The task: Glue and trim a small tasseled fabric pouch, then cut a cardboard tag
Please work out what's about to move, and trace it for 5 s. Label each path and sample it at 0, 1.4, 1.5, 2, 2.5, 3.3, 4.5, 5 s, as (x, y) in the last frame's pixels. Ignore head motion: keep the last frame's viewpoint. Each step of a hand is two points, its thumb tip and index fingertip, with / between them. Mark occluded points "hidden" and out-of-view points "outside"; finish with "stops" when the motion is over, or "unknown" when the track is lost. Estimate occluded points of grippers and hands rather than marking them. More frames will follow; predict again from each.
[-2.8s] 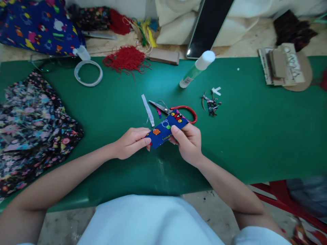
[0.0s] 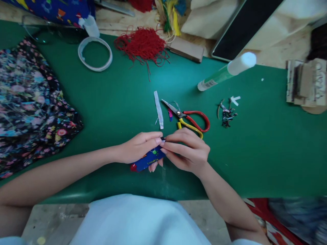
blue and floral fabric pouch with red tassel: (150, 158) (139, 126) (139, 128) (142, 125) (149, 129) (150, 124) (153, 137) (152, 138)
green and white glue bottle: (226, 72) (168, 133) (168, 132) (180, 142) (185, 144) (187, 135) (230, 92) (230, 92)
left hand: (168, 137)/(160, 148) (148, 122)/(158, 107) (148, 124)/(159, 106) (150, 136)/(170, 108) (151, 140)/(175, 109) (151, 131)/(171, 105) (159, 130)/(168, 126) (160, 134)/(162, 122)
right hand: (162, 147)/(160, 147) (163, 133)/(166, 118) (164, 133)/(166, 118) (175, 138)/(183, 124) (177, 144)/(193, 132) (172, 138)/(185, 119) unknown

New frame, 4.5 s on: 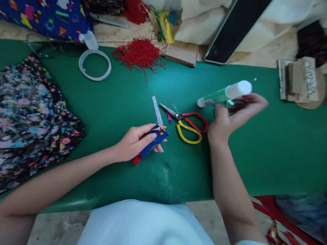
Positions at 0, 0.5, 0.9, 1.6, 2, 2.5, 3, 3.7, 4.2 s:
blue and floral fabric pouch with red tassel: (153, 141) (153, 142) (153, 142) (162, 144) (154, 149) (150, 154) (151, 156) (150, 162) (150, 161)
left hand: (159, 134)/(167, 129) (160, 138)/(162, 126) (158, 138)/(162, 125) (156, 144)/(167, 127) (157, 139)/(153, 120) (155, 139)/(153, 124) (150, 135)/(156, 132) (159, 144)/(140, 150) (156, 145)/(141, 151)

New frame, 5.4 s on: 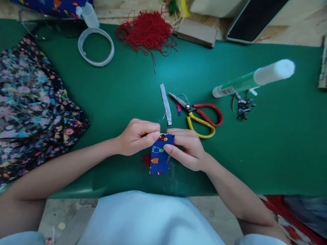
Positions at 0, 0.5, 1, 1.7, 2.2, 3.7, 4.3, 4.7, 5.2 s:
blue and floral fabric pouch with red tassel: (161, 154) (165, 150) (165, 139) (165, 128) (159, 115) (133, 86) (126, 86) (127, 87) (129, 87)
red and yellow scissors: (196, 114) (196, 114) (196, 114) (196, 114) (196, 114) (196, 130) (150, 144) (153, 147) (153, 147)
long white fabric strip: (166, 104) (166, 104) (166, 104) (166, 104) (166, 104) (166, 104) (166, 104) (175, 98) (248, 105)
small pink and blue fabric scrap: (179, 109) (179, 109) (179, 109) (179, 109) (179, 109) (179, 109) (179, 109) (182, 105) (225, 108)
left hand: (162, 133)/(145, 141) (161, 125)/(151, 138) (161, 120)/(151, 133) (163, 130)/(151, 145) (158, 119)/(151, 136) (135, 97)/(137, 111) (127, 97)/(133, 113) (127, 96)/(134, 113) (130, 97)/(134, 112)
right hand: (162, 146)/(177, 156) (168, 137)/(176, 152) (171, 135)/(177, 149) (170, 133)/(185, 147) (169, 132)/(168, 143) (206, 141)/(205, 137) (153, 154)/(157, 141) (156, 134)/(157, 109) (217, 128)/(225, 106)

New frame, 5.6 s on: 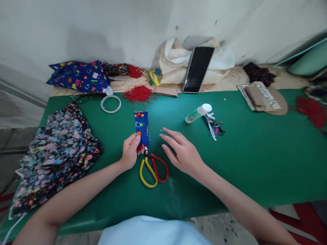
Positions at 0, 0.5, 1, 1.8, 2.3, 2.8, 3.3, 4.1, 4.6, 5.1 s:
blue and floral fabric pouch with red tassel: (142, 129) (144, 131) (143, 131) (151, 135) (151, 144) (145, 130) (147, 138) (145, 134) (144, 131) (147, 110)
thin white fabric sliver: (162, 131) (184, 130) (205, 130) stops
left hand: (139, 134)/(143, 142) (140, 135)/(144, 145) (141, 134)/(142, 143) (145, 139)/(146, 153) (144, 131)/(144, 142) (141, 112)/(136, 123) (145, 117)/(138, 130) (142, 113)/(138, 126) (140, 113)/(141, 124) (137, 111)/(143, 116)
right hand: (166, 144)/(161, 136) (195, 129)/(190, 128) (212, 124)/(212, 115) (146, 138)/(149, 151) (148, 144)/(153, 154) (140, 114)/(142, 128) (141, 121)/(145, 134) (144, 114)/(148, 128) (147, 112)/(152, 123) (155, 103)/(153, 108)

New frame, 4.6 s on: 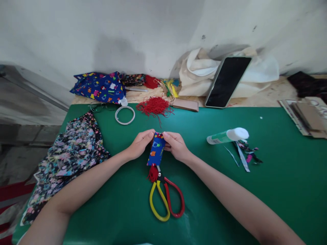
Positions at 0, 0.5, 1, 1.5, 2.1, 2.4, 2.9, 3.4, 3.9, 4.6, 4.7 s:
blue and floral fabric pouch with red tassel: (156, 150) (163, 126) (166, 126) (161, 141) (164, 141) (171, 140) (144, 70) (140, 75) (144, 75) stops
left hand: (154, 131)/(154, 141) (151, 128)/(157, 131) (161, 140)/(163, 122) (153, 130)/(154, 130) (154, 140)/(151, 126) (158, 147)/(158, 131) (131, 79)/(132, 67) (132, 80)/(132, 72) (133, 72)/(136, 71) (180, 107)/(185, 102) (180, 107)/(185, 100)
right hand: (163, 131)/(167, 141) (172, 122)/(168, 124) (163, 130)/(155, 129) (160, 137)/(161, 146) (168, 134)/(161, 132) (172, 133)/(166, 133) (168, 126)/(172, 119) (166, 128)/(167, 124) (164, 129)/(163, 127) stops

